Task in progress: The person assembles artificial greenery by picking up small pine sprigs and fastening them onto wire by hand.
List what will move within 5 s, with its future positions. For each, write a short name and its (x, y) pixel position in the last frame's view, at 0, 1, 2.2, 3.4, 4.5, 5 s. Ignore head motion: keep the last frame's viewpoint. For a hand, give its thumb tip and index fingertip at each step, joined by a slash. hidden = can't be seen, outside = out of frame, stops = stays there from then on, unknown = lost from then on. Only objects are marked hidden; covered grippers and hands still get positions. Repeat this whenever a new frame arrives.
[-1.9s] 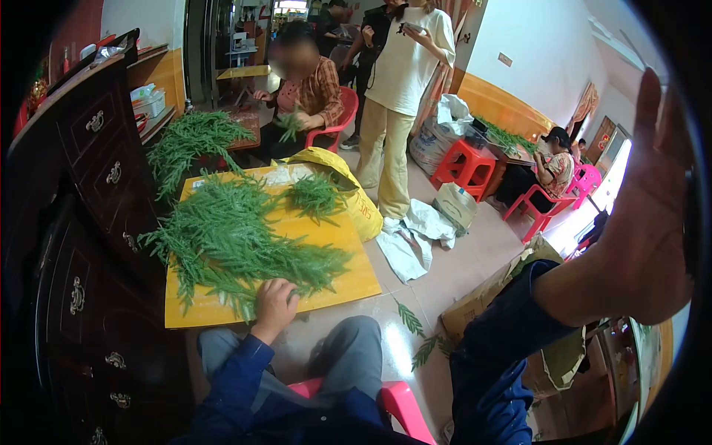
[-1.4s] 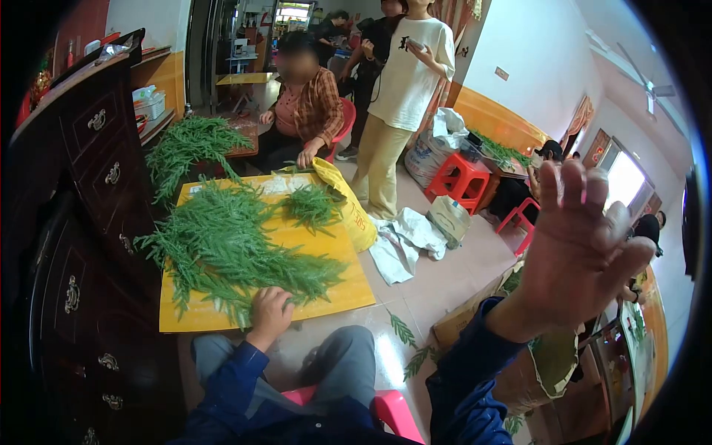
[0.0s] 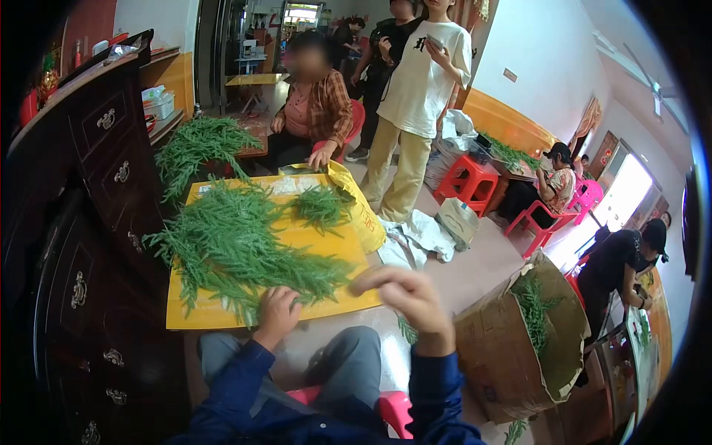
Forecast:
right hand: (382, 289)/(361, 286) (383, 258)/(349, 264) unknown

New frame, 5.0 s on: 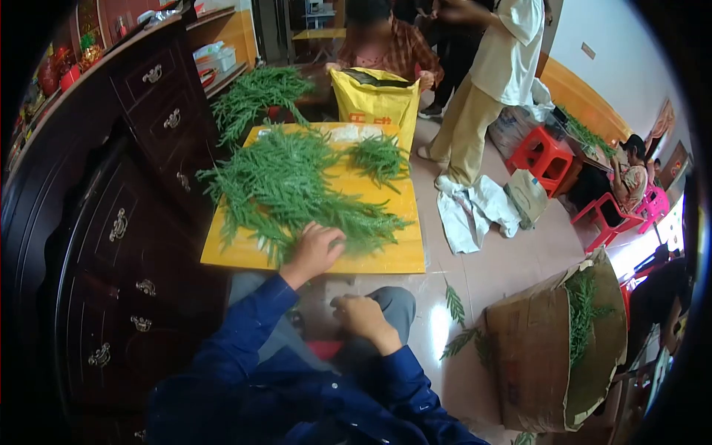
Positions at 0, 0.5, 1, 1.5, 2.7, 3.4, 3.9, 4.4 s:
green pine sprig on wire stem: hidden (378, 237) (370, 268) (385, 262) (361, 258) (346, 262) (346, 276) (352, 276)
left hand: (341, 245)/(341, 238) (366, 245)/(368, 235) (345, 267)/(346, 260) (337, 257)/(338, 250) (317, 246)/(322, 247) (304, 243)/(316, 240) (311, 237)/(324, 237) (320, 239)/(332, 237)
right hand: (338, 313)/(336, 305) (355, 286)/(356, 280) (403, 262)/(395, 256) (420, 263)/(415, 257) (395, 261)/(386, 255) (387, 262)/(378, 257) (387, 262)/(370, 263) (395, 261)/(385, 261)

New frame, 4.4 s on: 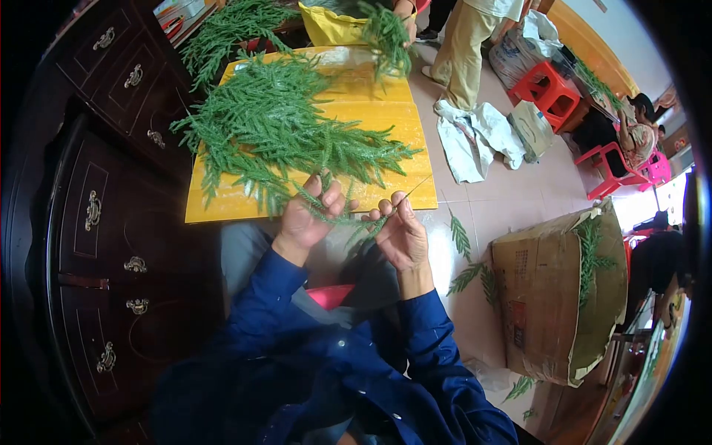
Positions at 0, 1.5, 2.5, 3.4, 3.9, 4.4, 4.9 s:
green pine sprig on wire stem: (358, 222) (382, 201) (372, 210) (370, 213) (365, 218) (362, 222) (355, 231)
left hand: (316, 180)/(330, 176) (373, 196)/(378, 194) (371, 202)/(373, 199) (370, 206)/(372, 203) (368, 211)/(364, 207) (360, 216)/(358, 210) (358, 219)/(357, 214)
right hand: (409, 201)/(397, 201) (387, 204)/(392, 197) (374, 214)/(377, 213) (370, 214)/(375, 215) (364, 219)/(366, 217) (360, 222)/(361, 222) (366, 213)/(360, 221)

